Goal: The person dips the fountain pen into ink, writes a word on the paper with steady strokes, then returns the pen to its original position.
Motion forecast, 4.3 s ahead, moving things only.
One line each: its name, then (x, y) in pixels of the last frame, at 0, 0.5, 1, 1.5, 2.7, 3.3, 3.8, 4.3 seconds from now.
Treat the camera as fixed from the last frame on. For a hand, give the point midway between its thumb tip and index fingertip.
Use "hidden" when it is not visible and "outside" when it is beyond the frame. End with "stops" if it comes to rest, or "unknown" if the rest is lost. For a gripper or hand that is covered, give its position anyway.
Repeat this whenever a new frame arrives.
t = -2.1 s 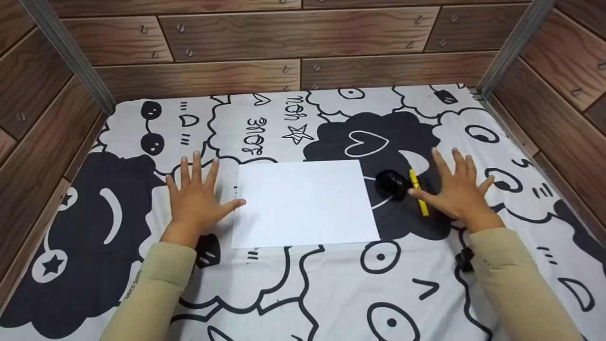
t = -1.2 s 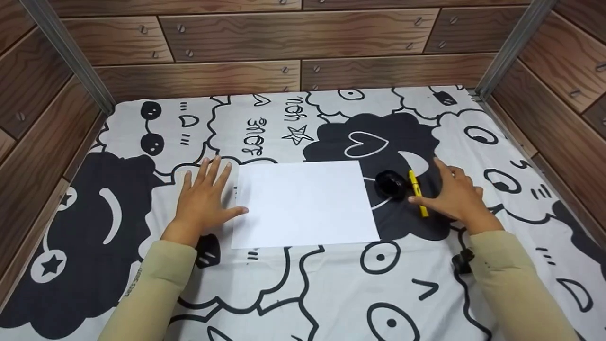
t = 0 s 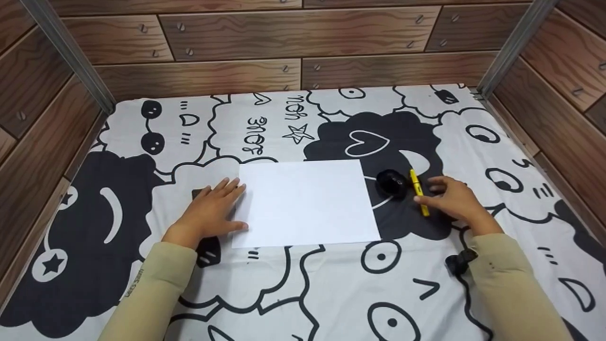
yellow fountain pen: (419, 191) (419, 191) (418, 191) (417, 192) (422, 175) (425, 173) (432, 176) (438, 180)
right hand: (427, 193) (423, 196) (421, 198) (422, 200) (427, 181) (430, 178) (436, 179) (442, 181)

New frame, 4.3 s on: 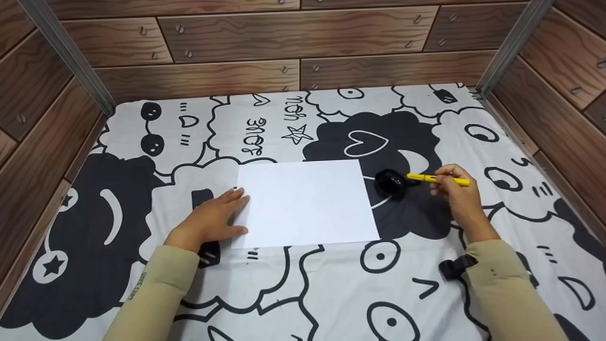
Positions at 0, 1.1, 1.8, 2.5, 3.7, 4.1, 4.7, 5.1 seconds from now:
yellow fountain pen: (437, 179) (441, 180) (436, 178) (425, 178) (415, 180) stops
right hand: (440, 180) (425, 180) (419, 179) (409, 182) (403, 188) stops

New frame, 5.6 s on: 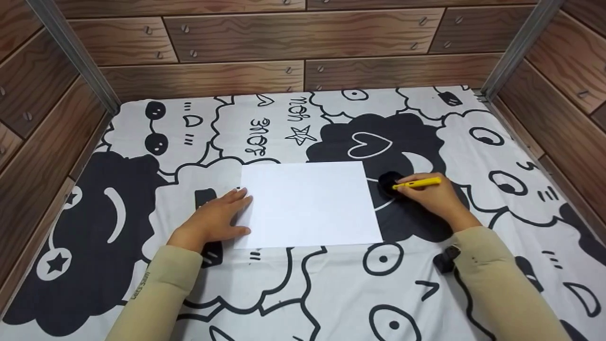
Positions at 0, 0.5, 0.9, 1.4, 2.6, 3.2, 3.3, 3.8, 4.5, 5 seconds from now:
yellow fountain pen: (417, 184) (416, 178) (413, 170) (395, 167) (339, 167) (323, 170) (320, 171) (310, 174) stops
right hand: (404, 191) (404, 185) (400, 177) (384, 174) (332, 176) (316, 179) (313, 180) (303, 186) stops

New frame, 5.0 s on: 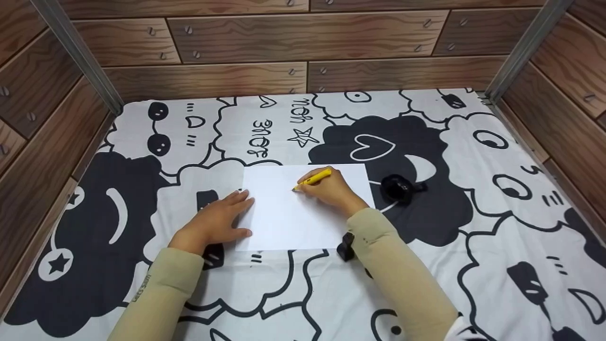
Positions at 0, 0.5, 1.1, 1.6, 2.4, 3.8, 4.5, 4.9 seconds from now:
yellow fountain pen: (313, 179) (324, 177) (334, 177) (341, 177) (350, 177) (335, 165) stops
right hand: (308, 191) (318, 190) (327, 189) (334, 189) (343, 188) (330, 174) stops

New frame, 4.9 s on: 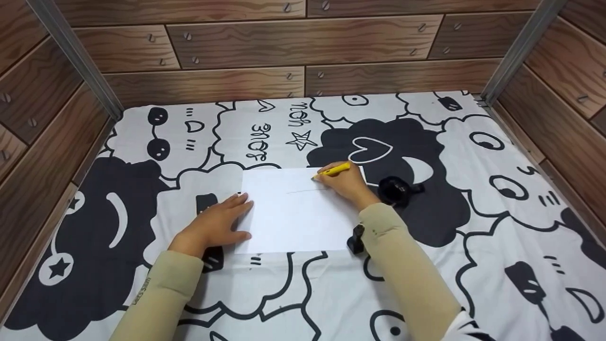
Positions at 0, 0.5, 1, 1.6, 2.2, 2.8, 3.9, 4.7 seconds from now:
yellow fountain pen: (332, 170) (332, 173) (329, 178) (327, 181) (324, 186) (316, 191) (303, 188) (323, 178)
right hand: (327, 180) (326, 184) (324, 188) (322, 193) (318, 199) (310, 205) (295, 201) (316, 188)

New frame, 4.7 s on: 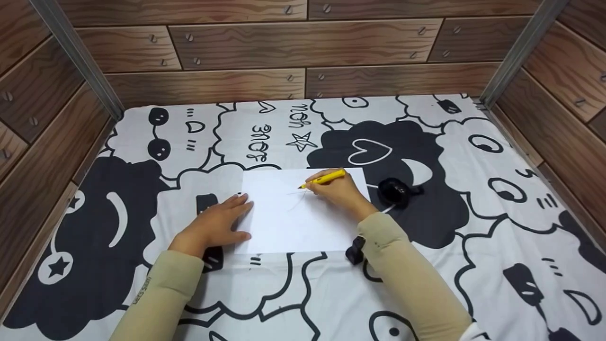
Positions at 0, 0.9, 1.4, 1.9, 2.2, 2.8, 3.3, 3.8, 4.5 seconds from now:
yellow fountain pen: (323, 179) (328, 181) (331, 184) (336, 187) (337, 189) (342, 192) (345, 195) (348, 196) (355, 192)
right hand: (316, 189) (323, 192) (325, 194) (329, 198) (331, 200) (335, 205) (338, 207) (341, 209) (345, 201)

